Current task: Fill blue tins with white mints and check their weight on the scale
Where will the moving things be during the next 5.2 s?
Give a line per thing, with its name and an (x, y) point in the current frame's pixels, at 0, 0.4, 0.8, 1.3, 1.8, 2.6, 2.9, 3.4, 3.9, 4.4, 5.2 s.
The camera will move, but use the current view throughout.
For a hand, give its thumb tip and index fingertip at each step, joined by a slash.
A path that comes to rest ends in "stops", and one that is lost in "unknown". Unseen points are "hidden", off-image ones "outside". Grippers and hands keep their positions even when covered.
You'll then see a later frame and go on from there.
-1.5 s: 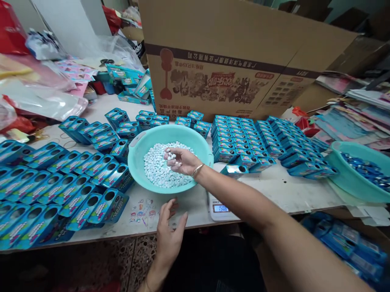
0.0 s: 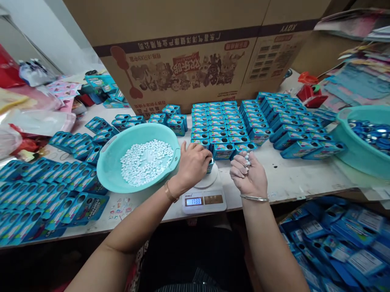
blue mint tin: (208, 165) (200, 165) (202, 164) (205, 162) (201, 164) (206, 164) (261, 152) hidden hidden hidden hidden
blue mint tin: hidden hidden hidden hidden hidden hidden hidden hidden hidden (82, 209) (65, 221)
handful of white mints: (246, 161) (258, 166) (260, 169) (217, 146) (259, 156) (300, 198) (309, 201) (316, 205) hidden hidden hidden
left hand: (210, 158)/(211, 160) (195, 154)/(195, 149) (206, 165)/(203, 149) (211, 165)/(209, 156) (208, 170)/(205, 149) (206, 171)/(208, 156) (263, 160)/(260, 147) (270, 139)/(283, 119) (107, 202)/(73, 187) (87, 210)/(74, 204) (69, 221)/(56, 217)
right hand: (246, 149)/(245, 156) (259, 156)/(260, 164) (260, 158)/(263, 168) (230, 125)/(221, 141) (259, 146)/(263, 156) (298, 191)/(301, 198) (307, 193)/(309, 201) (316, 197)/(319, 207) (196, 160)/(198, 159) (129, 179)/(132, 175) (126, 164)/(131, 166)

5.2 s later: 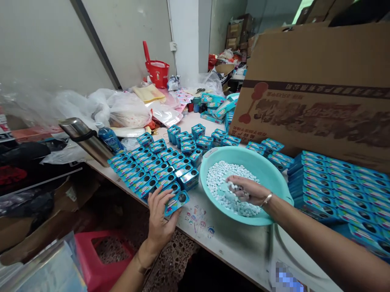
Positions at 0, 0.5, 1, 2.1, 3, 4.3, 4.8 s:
blue mint tin: (175, 204) (237, 227) (328, 240) (358, 254) (338, 242) (344, 244) (350, 248)
handful of white mints: (236, 189) (256, 178) outside outside outside outside outside
left hand: (177, 205)/(174, 196) (240, 231)/(234, 213) (326, 246)/(331, 232) (358, 266)/(361, 219) (348, 257)/(347, 229) (355, 262)/(351, 234) (349, 262)/(350, 230)
right hand: (226, 179)/(227, 183) (255, 164)/(256, 167) outside outside outside outside outside

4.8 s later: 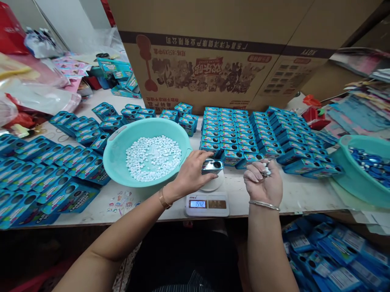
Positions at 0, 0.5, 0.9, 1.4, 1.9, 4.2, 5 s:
blue mint tin: (211, 167) (214, 168) (216, 169) (214, 169) (213, 168) hidden (275, 160)
blue mint tin: hidden hidden hidden hidden hidden (82, 203) (216, 168)
handful of white mints: (266, 171) (270, 176) (271, 178) (275, 184) (292, 199) (236, 173) (273, 193)
left hand: (216, 175)/(215, 155) (213, 169)/(215, 160) (214, 160)/(213, 163) (202, 159)/(192, 129) (211, 174)/(215, 150) (71, 216)/(77, 201) (213, 171)/(218, 143)
right hand: (268, 157)/(267, 164) (272, 163)/(271, 169) (274, 166)/(273, 171) (278, 173)/(278, 180) (294, 188)/(294, 194) (231, 168)/(236, 167) (275, 185)/(276, 186)

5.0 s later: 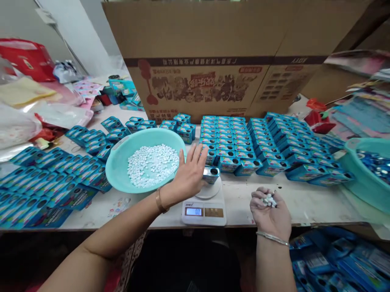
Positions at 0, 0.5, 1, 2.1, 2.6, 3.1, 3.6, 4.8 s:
blue mint tin: (210, 174) (201, 172) (210, 172) (213, 171) (212, 172) (209, 172) (205, 173) (207, 175)
handful of white mints: (269, 200) (258, 184) (235, 160) (228, 156) (237, 158) (241, 160) (270, 180) (249, 176)
left hand: (207, 177)/(210, 150) (195, 177)/(182, 148) (218, 181)/(217, 156) (217, 177)/(217, 165) (218, 179)/(216, 162) (215, 179)/(213, 158) (199, 181)/(200, 166) (215, 177)/(215, 167)
right hand: (271, 192)/(273, 193) (257, 176)/(257, 176) (237, 146)/(235, 153) (232, 142)/(228, 150) (241, 148)/(235, 151) (243, 146)/(240, 153) (272, 168)/(269, 174) (249, 162)/(248, 168)

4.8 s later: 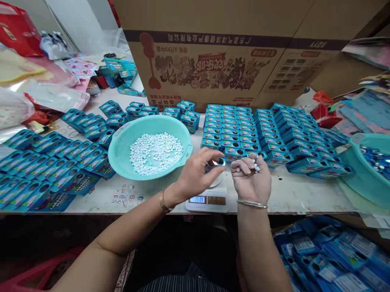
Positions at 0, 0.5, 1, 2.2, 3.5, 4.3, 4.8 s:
blue mint tin: (216, 165) hidden hidden hidden hidden (278, 166) (278, 166)
blue mint tin: hidden hidden hidden hidden (102, 173) (210, 162) (210, 162)
handful of white mints: (256, 167) (249, 167) (260, 168) (319, 229) (220, 169) (279, 206) (264, 190)
left hand: (223, 166)/(224, 157) (233, 168)/(232, 167) (232, 155)/(233, 160) (290, 172)/(305, 152) (100, 180)/(103, 170) (204, 167)/(207, 151) (167, 172)/(154, 147)
right hand: (257, 153)/(255, 159) (252, 151)/(249, 157) (265, 154)/(261, 158) (321, 219)/(321, 222) (216, 162)/(221, 163) (277, 195)/(279, 196) (261, 180)/(263, 183)

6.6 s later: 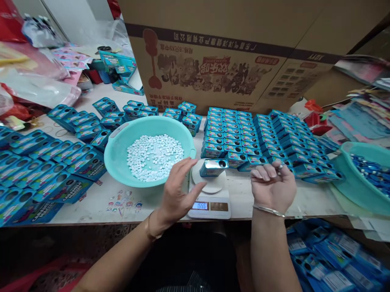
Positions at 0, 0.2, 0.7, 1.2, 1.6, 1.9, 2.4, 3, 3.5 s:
blue mint tin: (213, 168) (213, 168) (213, 168) (218, 165) (254, 169) (272, 174) hidden hidden hidden
blue mint tin: hidden hidden hidden hidden hidden hidden (61, 173) (71, 162) (75, 164)
handful of white mints: (279, 169) (279, 184) hidden hidden hidden hidden hidden hidden hidden
left hand: (203, 181)/(199, 161) (183, 188)/(181, 173) (187, 192)/(187, 179) (217, 173)/(219, 153) (252, 178)/(255, 167) (268, 178)/(268, 172) (192, 184)/(174, 156) (86, 173)/(87, 157) (94, 168)/(92, 159)
right hand: (278, 164)/(279, 168) (279, 180)/(279, 183) (271, 180)/(268, 175) (259, 155)/(256, 157) (300, 193)/(296, 194) (321, 207)/(315, 207) (248, 167)/(241, 171) (133, 152)/(136, 145) (142, 178)/(147, 179)

